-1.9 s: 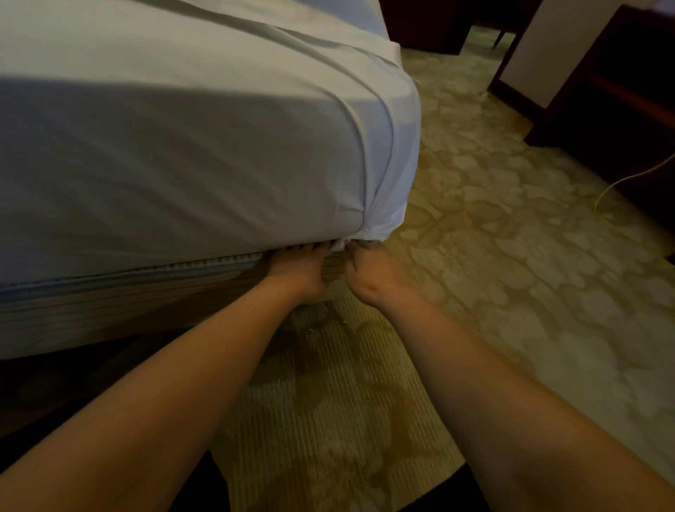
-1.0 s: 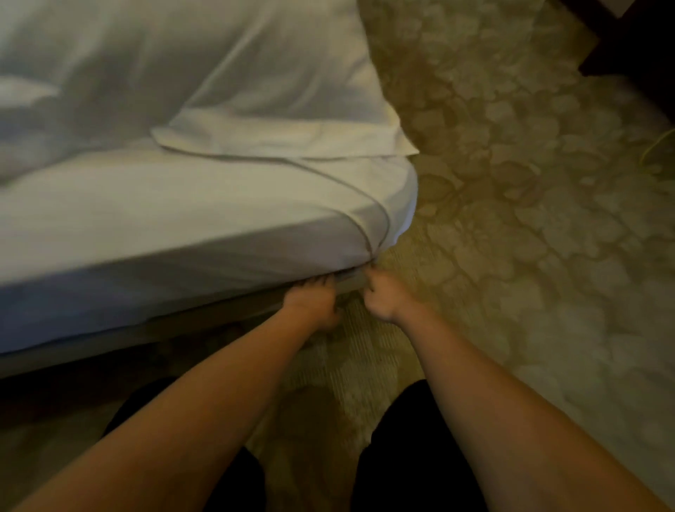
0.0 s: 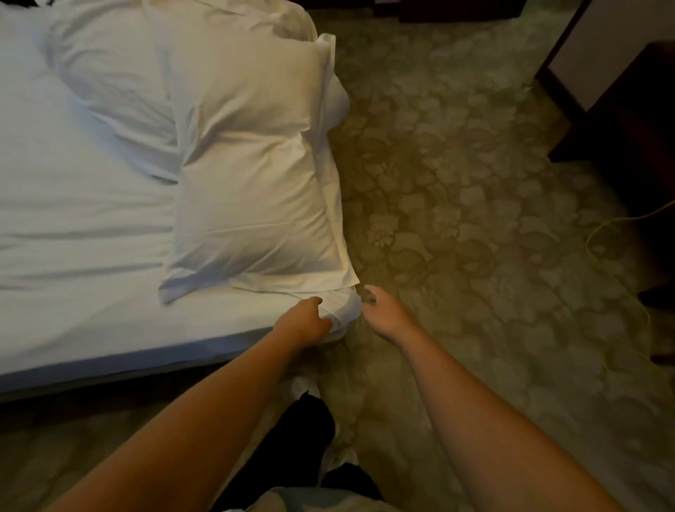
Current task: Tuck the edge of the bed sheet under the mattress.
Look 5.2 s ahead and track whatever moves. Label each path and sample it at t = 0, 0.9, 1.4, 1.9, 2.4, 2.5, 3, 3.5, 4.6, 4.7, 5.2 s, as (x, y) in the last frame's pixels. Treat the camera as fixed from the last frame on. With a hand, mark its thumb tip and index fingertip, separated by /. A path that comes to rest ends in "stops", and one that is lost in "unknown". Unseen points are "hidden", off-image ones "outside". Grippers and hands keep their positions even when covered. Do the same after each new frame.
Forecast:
white bed sheet: (90, 243) (90, 243) (90, 243) (90, 243) (333, 201) (328, 205) (326, 202) (331, 200) (323, 253) (320, 251) (313, 247)
left hand: (331, 317)/(318, 295) (332, 186)/(322, 192) (367, 174)/(357, 183) (392, 162)/(382, 170) (348, 203)/(351, 212) (340, 210)/(346, 224) (336, 216)/(338, 214) (351, 205)/(357, 204) (348, 257)/(337, 257) (349, 258)/(336, 257) (352, 271)/(339, 268)
right hand: (361, 303)/(364, 284) (343, 168)/(336, 169) (361, 158)/(350, 165) (388, 142)/(376, 151) (340, 182)/(345, 188) (333, 184)/(338, 187) (332, 187)/(336, 190) (341, 182)/(347, 184) (342, 244)/(334, 251) (343, 245)/(335, 251) (343, 251)/(331, 255)

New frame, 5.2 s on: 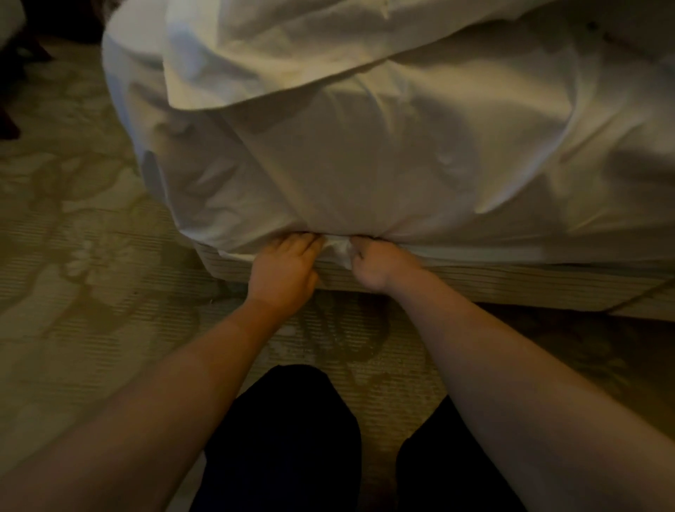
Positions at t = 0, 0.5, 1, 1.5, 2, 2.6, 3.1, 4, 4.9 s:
white bed sheet: (359, 164) (340, 167) (374, 157) (365, 164) (355, 175) (357, 158) (356, 171) (353, 175) (407, 158)
left hand: (304, 278)/(314, 248) (325, 232)/(319, 229) (272, 274)/(294, 240) (221, 272)/(227, 231) (208, 261)/(228, 224) (203, 263)/(208, 219) (193, 247)/(203, 215) (203, 244)/(223, 210) (333, 265)/(354, 238)
right hand: (351, 252)/(350, 238) (341, 227)/(338, 227) (301, 245)/(303, 242) (259, 262)/(253, 223) (232, 252)/(244, 215) (232, 250)/(228, 226) (223, 270)/(214, 213) (237, 257)/(230, 216) (386, 273)/(377, 245)

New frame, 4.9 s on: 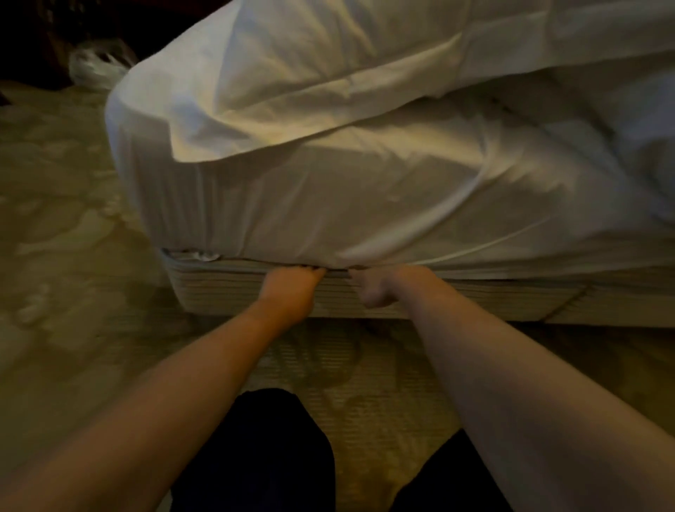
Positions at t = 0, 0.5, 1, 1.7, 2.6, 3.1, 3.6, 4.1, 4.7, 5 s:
white bed sheet: (369, 195) (407, 194) (393, 190) (399, 188) (414, 198) (409, 204) (418, 197) (421, 196) (431, 196) (443, 198)
left hand: (311, 290)/(328, 265) (355, 295)/(352, 278) (376, 313)/(353, 275) (385, 309)/(355, 266) (385, 293)/(384, 279) (391, 292)/(387, 277) (407, 282)/(397, 273) (417, 295)/(415, 272) (422, 295)/(413, 278) (439, 281)/(428, 273)
right hand: (359, 294)/(349, 270) (463, 314)/(440, 274) (431, 292)/(422, 263) (436, 270)/(421, 264) (438, 286)/(431, 278) (428, 295)/(415, 276) (449, 299)/(437, 268) (439, 294)/(427, 263) (447, 300)/(427, 273) (492, 286)/(485, 286)

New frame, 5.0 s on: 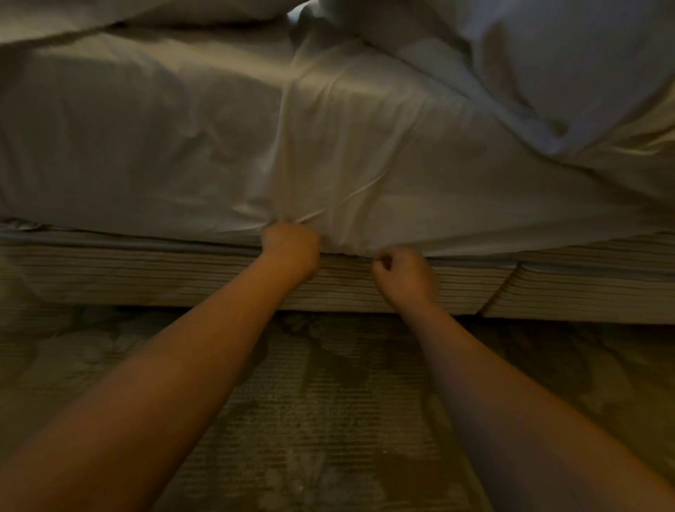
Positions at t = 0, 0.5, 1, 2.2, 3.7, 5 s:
white bed sheet: (306, 153) (350, 160) (359, 163) (392, 173) (395, 171) (471, 203)
left hand: (310, 254)/(304, 247) (393, 255)/(397, 247) (417, 267)/(429, 240) (412, 281)/(425, 261) (433, 283)/(433, 252) (551, 259)/(544, 241)
right hand: (377, 260)/(375, 262) (444, 244)/(440, 247) (464, 245)/(460, 252) (444, 284)/(450, 242) (493, 296)/(487, 269) (564, 265)/(543, 263)

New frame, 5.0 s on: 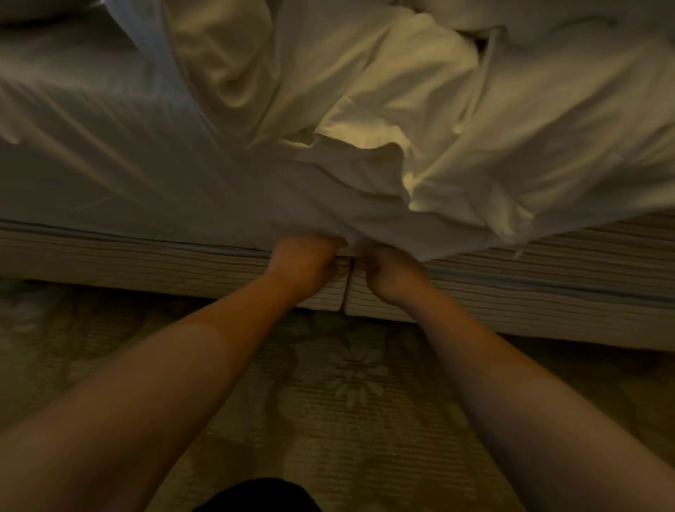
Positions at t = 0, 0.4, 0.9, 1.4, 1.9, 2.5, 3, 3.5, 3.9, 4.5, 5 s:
white bed sheet: (253, 195) (298, 205) (309, 220) (354, 230) (532, 217) (533, 233) (538, 234) (529, 230) (517, 244) (514, 233) (517, 237)
left hand: (337, 256)/(346, 238) (427, 286)/(453, 238) (457, 257)/(472, 202) (497, 253)/(488, 266) (509, 236)/(483, 227) (503, 285)/(495, 299) (499, 291)/(496, 298) (489, 279)/(484, 281) (468, 289)/(464, 291) (467, 305)/(466, 285) (453, 298)/(455, 272)
right hand: (367, 264)/(359, 261) (483, 260)/(478, 254) (519, 194)/(521, 201) (536, 217)/(540, 227) (561, 228)/(553, 222) (538, 287)/(535, 288) (539, 281)/(527, 278) (525, 284)/(524, 282) (509, 293)/(501, 296) (501, 309)/(491, 286) (470, 308)/(476, 268)

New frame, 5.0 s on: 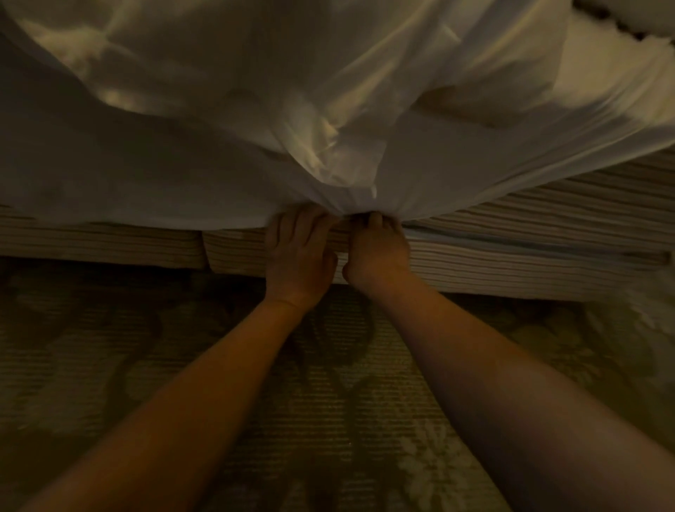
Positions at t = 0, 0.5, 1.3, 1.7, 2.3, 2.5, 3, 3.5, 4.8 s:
white bed sheet: (401, 174) (282, 177) (72, 124) (90, 124) (414, 139) (540, 110) (607, 80) (630, 55) outside
left hand: (322, 251)/(327, 218) (324, 216)/(317, 209) (109, 246)/(98, 209) (103, 226)/(99, 186) (364, 211)/(366, 173) (538, 219)/(560, 148) outside outside outside
right hand: (349, 263)/(359, 215) (345, 263)/(357, 220) (164, 248)/(150, 198) (164, 258)/(160, 193) (420, 202)/(398, 203) (611, 186)/(579, 168) outside outside outside

